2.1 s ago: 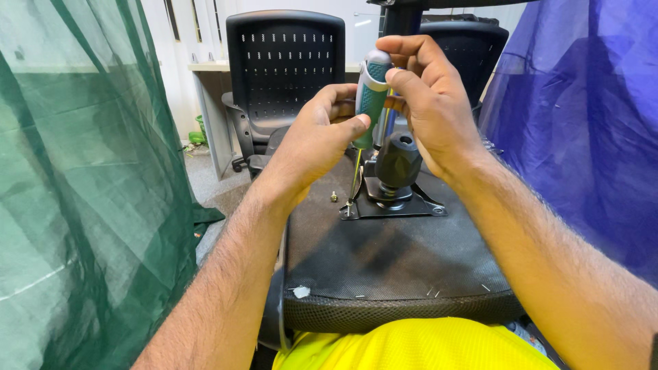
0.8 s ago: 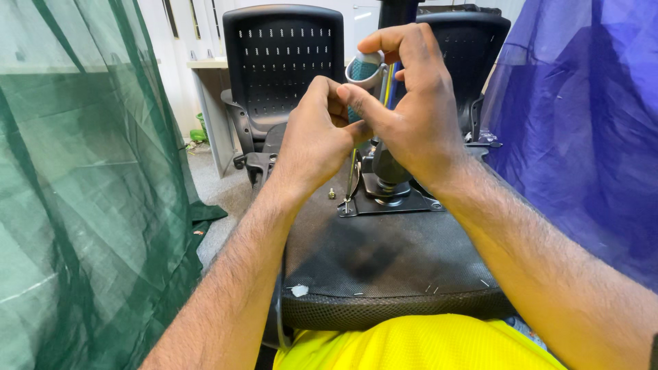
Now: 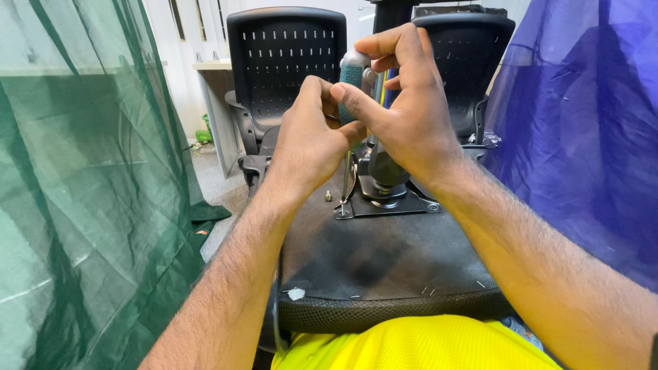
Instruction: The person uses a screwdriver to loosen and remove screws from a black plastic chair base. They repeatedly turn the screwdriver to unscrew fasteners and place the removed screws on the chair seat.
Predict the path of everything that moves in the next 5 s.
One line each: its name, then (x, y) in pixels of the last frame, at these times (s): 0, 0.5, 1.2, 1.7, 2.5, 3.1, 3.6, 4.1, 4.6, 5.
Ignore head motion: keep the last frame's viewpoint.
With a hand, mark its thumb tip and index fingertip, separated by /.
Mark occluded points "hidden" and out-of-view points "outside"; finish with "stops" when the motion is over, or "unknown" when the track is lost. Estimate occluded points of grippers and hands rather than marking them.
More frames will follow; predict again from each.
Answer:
green and grey screwdriver: (351, 121) (350, 121) (340, 124) (344, 125) (419, 106) (470, 117) (466, 125) (417, 123) (296, 135) (263, 133)
brass-coloured screw: (342, 208) (342, 208) (335, 209) (330, 210) (325, 207) (331, 225) (335, 228) (314, 220) (287, 210) (287, 210)
left hand: (367, 122)/(339, 105) (356, 121)/(352, 103) (361, 124)/(349, 109) (348, 168)/(334, 152) (325, 201)/(320, 190) (323, 207)/(325, 192) (329, 223)/(329, 185) (314, 202)/(313, 192) (281, 170)/(291, 165) (260, 162)/(268, 160)
right hand: (339, 95)/(366, 50) (355, 84)/(354, 47) (343, 99)/(349, 52) (357, 94)/(363, 54) (463, 76)/(487, 53) (531, 100)/(533, 102) (528, 108)/(517, 113) (468, 79)/(481, 64) (294, 100)/(308, 65) (251, 105)/(258, 63)

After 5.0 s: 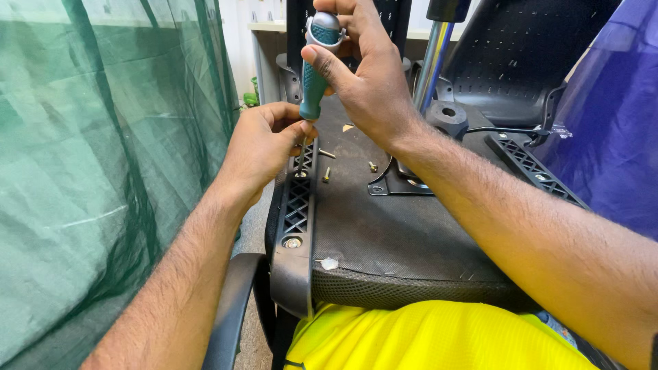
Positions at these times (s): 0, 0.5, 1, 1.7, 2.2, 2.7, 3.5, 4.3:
green and grey screwdriver: (313, 92) (304, 88) (294, 90) (299, 88) stops
left hand: (306, 123)/(313, 123) (305, 123)/(305, 122) (298, 82)/(296, 71) (306, 64)/(290, 51) (309, 82)/(286, 68) (302, 74)/(299, 42) (303, 67)/(312, 65) (307, 71)/(313, 57)
right hand: (305, 59)/(316, 13) (295, 54)/(298, 5) (290, 54)/(283, 8) (293, 52)/(295, 9) (276, 57)/(289, 13) (310, 36)/(308, 18) (298, 29)/(294, 19) (296, 16)/(296, 16)

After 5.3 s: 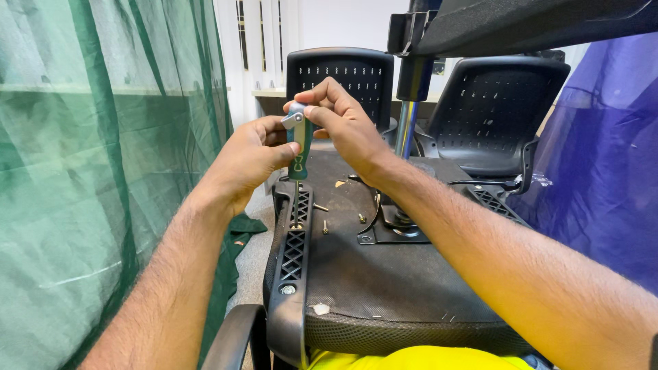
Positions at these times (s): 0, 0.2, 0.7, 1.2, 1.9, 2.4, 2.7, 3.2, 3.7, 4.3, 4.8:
left hand: (301, 145)/(304, 127) (308, 148)/(293, 129) (308, 137)/(306, 123) (313, 142)/(284, 126) (308, 145)/(299, 129) (316, 140)/(308, 126) (309, 146)/(310, 132) (319, 144)/(312, 129) (317, 152)/(296, 129) (300, 144)/(292, 112) (322, 146)/(300, 117)
right hand: (309, 107)/(302, 104) (289, 113)/(298, 104) (303, 104)/(302, 104) (288, 119)/(305, 110) (305, 107)/(308, 104) (303, 105)/(308, 106) (303, 104)/(306, 104) (306, 109)/(310, 107) (298, 113)/(316, 107) (313, 104)/(309, 103) (296, 108)/(305, 105)

